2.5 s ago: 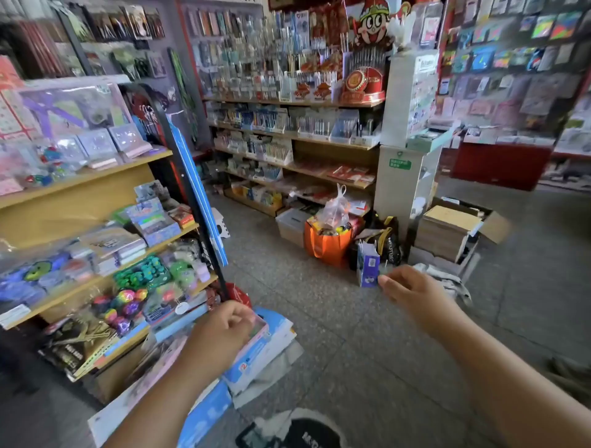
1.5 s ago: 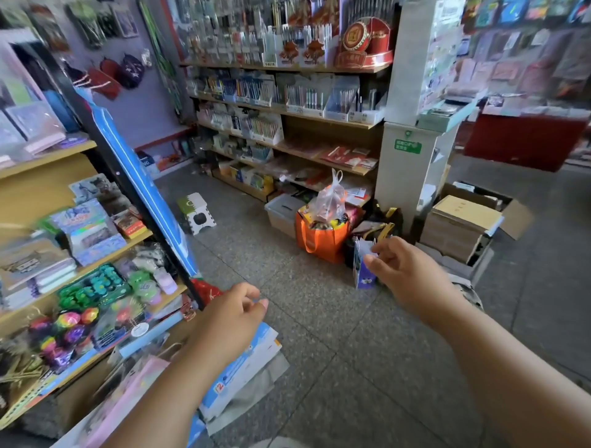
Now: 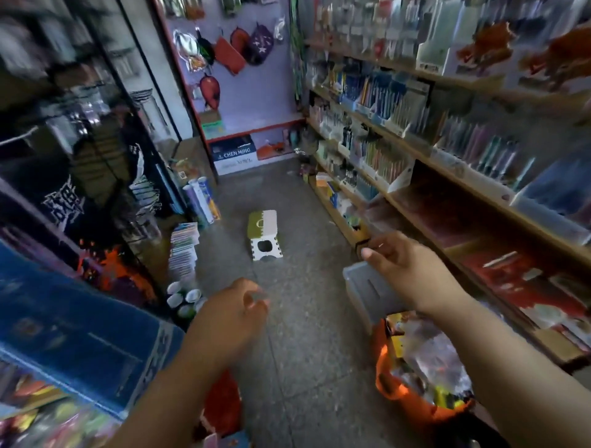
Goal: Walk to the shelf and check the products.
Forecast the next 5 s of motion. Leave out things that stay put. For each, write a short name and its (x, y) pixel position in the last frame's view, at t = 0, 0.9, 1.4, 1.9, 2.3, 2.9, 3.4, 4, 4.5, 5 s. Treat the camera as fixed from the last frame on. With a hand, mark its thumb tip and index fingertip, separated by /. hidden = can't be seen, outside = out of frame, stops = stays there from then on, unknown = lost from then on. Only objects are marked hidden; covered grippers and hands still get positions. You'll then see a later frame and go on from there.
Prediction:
left hand: (266, 292)/(264, 290) (206, 172)/(204, 172) (196, 148)/(194, 148) (179, 138)/(178, 140) (151, 130)/(150, 132) (134, 128)/(133, 128) (125, 131)/(127, 135) (145, 158)/(145, 161) (168, 207)/(168, 209) (178, 246)/(178, 250)
right hand: (362, 248)/(369, 246) (256, 142)/(262, 146) (230, 121)/(235, 124) (204, 119)/(208, 121) (173, 110)/(175, 112) (148, 110)/(152, 115) (122, 114)/(123, 117) (135, 135)/(134, 138) (156, 186)/(154, 192) (175, 231)/(172, 233)

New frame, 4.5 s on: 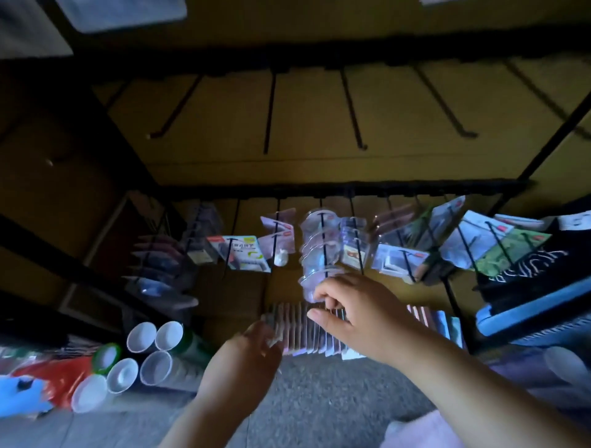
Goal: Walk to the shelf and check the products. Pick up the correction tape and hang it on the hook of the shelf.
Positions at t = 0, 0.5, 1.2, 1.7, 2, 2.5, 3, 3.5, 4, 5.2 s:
pale blue correction tape pack: hidden (263, 330) (263, 330) (263, 330) (263, 330) (263, 330) (263, 331) (262, 329) (244, 345) (230, 337)
pale blue correction tape pack: hidden (269, 331) (269, 331) (269, 331) (269, 331) (269, 331) (269, 331) (269, 328) (269, 326) (252, 337)
left hand: (278, 341)/(277, 340) (263, 346)/(262, 345) (262, 346)/(258, 346) (253, 378)/(246, 377) (252, 366)/(248, 367) (244, 352)/(245, 344) (248, 349)/(247, 350) (244, 344)/(241, 343) (245, 345)/(242, 343) (241, 340)/(248, 337)
right hand: (309, 310)/(314, 299) (278, 346)/(284, 335) (286, 349)/(291, 341) (287, 353)/(297, 347) (279, 346)/(289, 338) (264, 323)/(272, 322) (270, 317)/(277, 318) (267, 328)/(271, 330) (273, 320)/(280, 326) (266, 338)/(272, 343)

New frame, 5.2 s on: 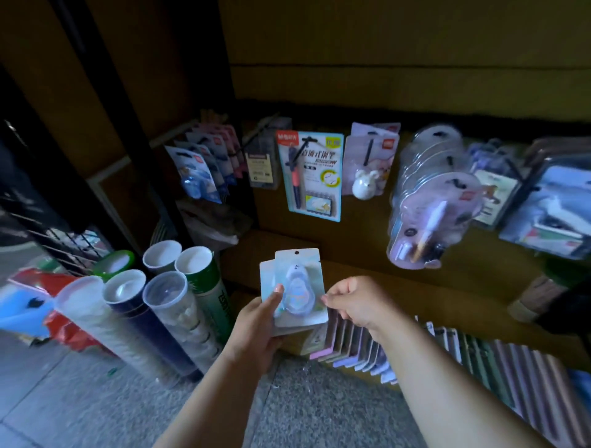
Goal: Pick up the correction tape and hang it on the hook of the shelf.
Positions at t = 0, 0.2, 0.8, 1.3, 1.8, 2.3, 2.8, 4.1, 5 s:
pale blue correction tape pack: (269, 282) (257, 266) (177, 189) (133, 157) (144, 142) (145, 146) (144, 130) outside outside
pale blue correction tape pack: (299, 287) (295, 279) (199, 190) outside outside outside hidden hidden hidden
left hand: (282, 287)/(292, 293) (276, 280)/(284, 280) (205, 204)/(211, 200) (99, 131)/(120, 142) (103, 114)/(123, 124) (104, 117)/(123, 128) (78, 87)/(116, 110) (96, 128)/(104, 143) (156, 165)/(159, 180)
right hand: (317, 297)/(327, 305) (316, 280)/(328, 295) (239, 212)/(252, 222) (139, 31)/(156, 41) outside outside (102, 116)/(116, 122) outside (173, 32)/(186, 83)

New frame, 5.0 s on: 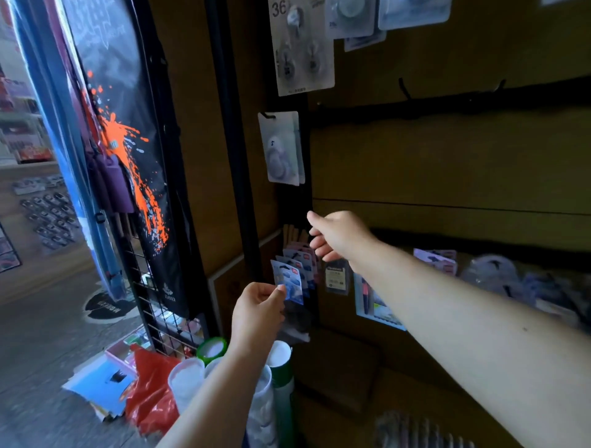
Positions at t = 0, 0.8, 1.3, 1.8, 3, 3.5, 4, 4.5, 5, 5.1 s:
beige correction tape pack: hidden outside outside (380, 438) outside (335, 439) hidden hidden hidden hidden
pink correction tape pack: hidden outside outside outside (390, 444) (369, 446) outside outside outside outside
beige correction tape pack: hidden hidden hidden (403, 412) (403, 412) (403, 412) (403, 412) (395, 419) stops
left hand: (279, 282)/(279, 293) (349, 396)/(350, 411) outside outside outside outside/(353, 447) outside outside outside outside
right hand: (308, 210)/(310, 235) (391, 403)/(400, 423) outside outside outside outside (416, 441)/outside outside outside outside

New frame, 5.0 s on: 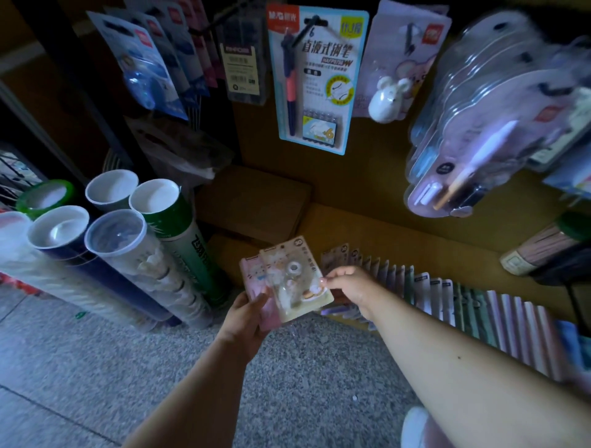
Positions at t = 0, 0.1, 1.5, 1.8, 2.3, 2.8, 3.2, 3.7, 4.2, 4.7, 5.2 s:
beige correction tape pack: (295, 278) (294, 277) (268, 282) (266, 288) (251, 277) (254, 257) hidden hidden hidden hidden hidden
beige correction tape pack: (336, 258) (336, 258) (325, 265) (301, 264) (287, 274) (285, 274) (277, 277) (278, 281) (271, 292) (236, 286) (106, 227)
purple correction tape pack: (355, 258) (355, 258) (355, 258) (355, 258) (355, 258) (355, 258) (355, 258) (335, 281) (321, 245) (303, 267) (255, 232)
left hand: (270, 290)/(274, 283) (272, 285)/(279, 279) (268, 285)/(265, 288) (268, 281)/(265, 286) (273, 280)/(269, 275) (285, 274)/(279, 269) (274, 280)/(274, 271) (276, 283)/(276, 277) (273, 288)/(258, 285) (273, 279)/(265, 263) (218, 241)/(235, 199)
right hand: (317, 284)/(322, 285) (316, 285)/(322, 288) (345, 264)/(344, 275) (325, 262)/(324, 268) (309, 272)/(318, 281) (307, 277)/(315, 283) (356, 267)/(359, 278) (350, 278)/(355, 290) (343, 252)/(346, 255) (329, 249)/(334, 266) (273, 202)/(275, 188)

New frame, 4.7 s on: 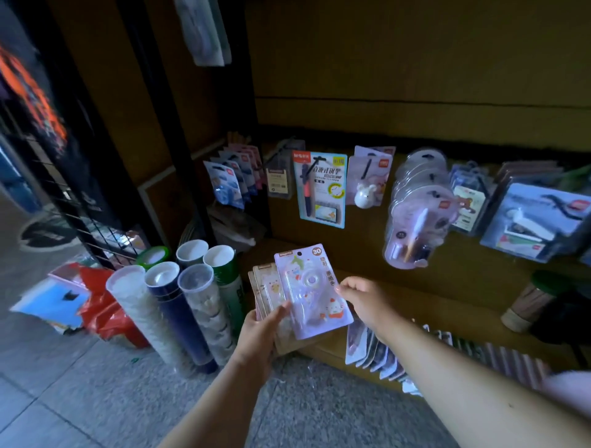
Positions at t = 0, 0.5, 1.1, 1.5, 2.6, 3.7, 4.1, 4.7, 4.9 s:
beige correction tape pack: hidden hidden hidden hidden hidden (179, 99) (197, 113) (189, 127) (190, 126)
beige correction tape pack: (272, 305) (239, 252) (208, 150) (196, 109) (214, 127) (250, 79) outside (245, 1) (260, 5)
purple correction tape pack: (312, 290) (283, 255) (253, 56) outside outside outside stops
left hand: (294, 305)/(289, 301) (271, 264)/(277, 249) (230, 145)/(236, 151) (191, 94)/(199, 102) (211, 121)/(218, 121) (195, 89)/(211, 101) (179, 95)/(196, 106) (168, 109)/(189, 118) (169, 108)/(189, 117)
right hand: (332, 288)/(336, 300) (295, 249)/(296, 244) (278, 117)/(280, 114) outside (275, 38)/(286, 74) (285, 65)/(277, 94) outside/(276, 3) outside/(276, 15) outside/(289, 25)

